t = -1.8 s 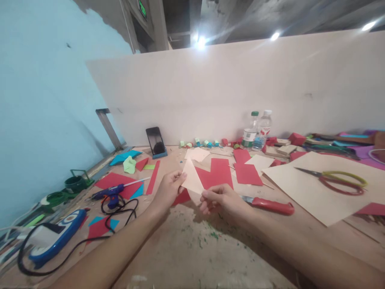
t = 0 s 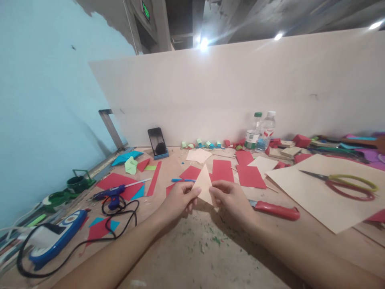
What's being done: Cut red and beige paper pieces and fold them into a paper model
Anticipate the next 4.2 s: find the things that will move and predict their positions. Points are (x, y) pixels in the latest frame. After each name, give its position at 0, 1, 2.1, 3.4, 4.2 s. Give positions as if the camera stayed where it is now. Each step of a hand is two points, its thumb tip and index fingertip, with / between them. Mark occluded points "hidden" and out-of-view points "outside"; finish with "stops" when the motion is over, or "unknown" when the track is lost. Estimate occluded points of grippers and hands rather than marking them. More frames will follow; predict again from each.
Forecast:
small beige paper square: (204, 185) (207, 198) (202, 195) (204, 193) (204, 197)
left hand: (204, 188)/(195, 202) (204, 190)/(190, 197) (194, 188)/(195, 185) (199, 180)/(196, 185) (201, 193)/(198, 189)
right hand: (209, 189)/(207, 193) (209, 192)/(204, 184) (212, 194)/(208, 189) (208, 189)/(209, 196) (204, 191)/(207, 196)

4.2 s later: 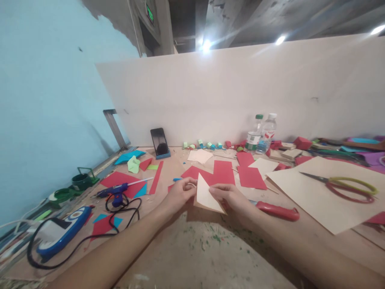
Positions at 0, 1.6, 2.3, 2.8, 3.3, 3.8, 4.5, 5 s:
small beige paper square: (205, 196) (207, 188) (205, 201) (208, 196) (207, 196) (204, 193) (199, 187) (200, 185)
left hand: (202, 192)/(199, 188) (201, 187)/(197, 184) (204, 193)/(201, 175) (205, 185)/(199, 195) (203, 183)/(198, 197) (200, 180)/(195, 193) (194, 174)/(193, 185) (197, 177)/(193, 188)
right hand: (206, 190)/(208, 195) (211, 190)/(212, 190) (204, 192)/(201, 194) (203, 192)/(206, 200) (202, 194)/(206, 200) (204, 190)/(206, 202) stops

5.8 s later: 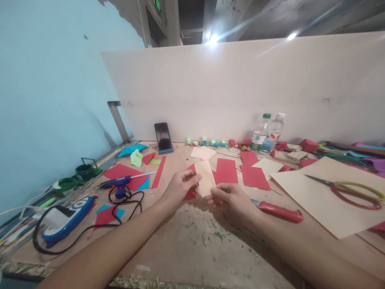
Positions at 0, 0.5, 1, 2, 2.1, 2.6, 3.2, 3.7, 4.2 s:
small beige paper square: (205, 178) (209, 179) (212, 190) (216, 193) (212, 186) (211, 204) (197, 189) (204, 177) (206, 182)
left hand: (205, 176)/(200, 186) (214, 197)/(204, 205) (213, 210)/(206, 214) (214, 212)/(209, 217) (213, 206)/(207, 211) (211, 186)/(207, 183) (195, 169)/(190, 174) (205, 178)/(199, 185) (208, 184)/(203, 187)
right hand: (208, 187)/(210, 196) (211, 185)/(214, 195) (214, 184)/(215, 189) (223, 170)/(221, 177) (221, 173)/(219, 181) (207, 192)/(211, 201) (205, 192)/(211, 204) (216, 181)/(217, 187) (204, 193)/(202, 179)

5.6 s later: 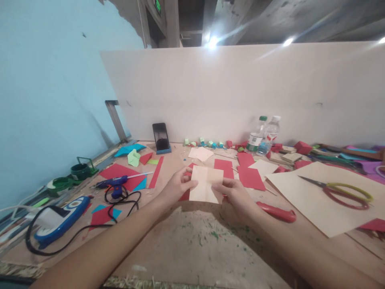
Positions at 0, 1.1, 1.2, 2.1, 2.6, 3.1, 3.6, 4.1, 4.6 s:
small beige paper square: (206, 185) (207, 197) (207, 196) (208, 193) (207, 202) (209, 205) (203, 194) (196, 185) (203, 192)
left hand: (199, 184)/(197, 177) (206, 188)/(204, 175) (207, 187)/(203, 178) (205, 179)/(200, 189) (205, 185)/(201, 196) (207, 187)/(202, 198) (200, 178)/(198, 188) (192, 170)/(188, 178) (202, 178)/(196, 188)
right hand: (211, 187)/(208, 186) (203, 189)/(202, 192) (203, 189)/(204, 198) (204, 189)/(205, 197) (206, 186)/(208, 199) (209, 184)/(212, 197) (204, 189)/(214, 203) (201, 199)/(202, 210) (209, 183)/(206, 193)

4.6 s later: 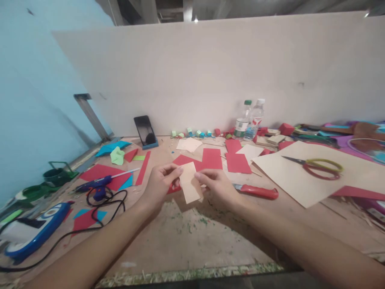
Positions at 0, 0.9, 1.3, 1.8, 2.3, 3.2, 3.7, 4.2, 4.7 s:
small beige paper square: (190, 182) (188, 189) (183, 180) (190, 178) (196, 183) (191, 178) (195, 176) (194, 174) (189, 207)
left hand: (188, 168)/(184, 179) (188, 170)/(184, 177) (181, 161)/(176, 169) (189, 169)/(187, 175) (193, 191)/(199, 171) (190, 174)/(190, 178) (191, 176)/(189, 173) (188, 175)/(186, 164) (185, 205)/(181, 179)
right hand: (195, 173)/(194, 183) (190, 186)/(196, 199) (194, 173)/(194, 177) (197, 175)/(197, 180) (197, 177)/(196, 178) (191, 187)/(188, 171) (200, 178)/(202, 179) (204, 168)/(203, 162) (218, 222)/(201, 218)

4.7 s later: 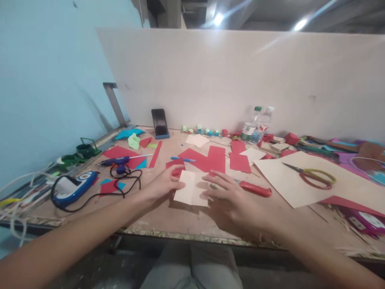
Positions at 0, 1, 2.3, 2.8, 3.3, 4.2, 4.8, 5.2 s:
small beige paper square: (194, 189) (188, 205) stops
right hand: (216, 203)/(202, 198) (201, 216)/(191, 219) (196, 235)/(191, 222) (195, 233)/(190, 221) (195, 236)/(190, 223) (195, 235)/(190, 221) (195, 241)/(189, 225) (208, 240)/(196, 215)

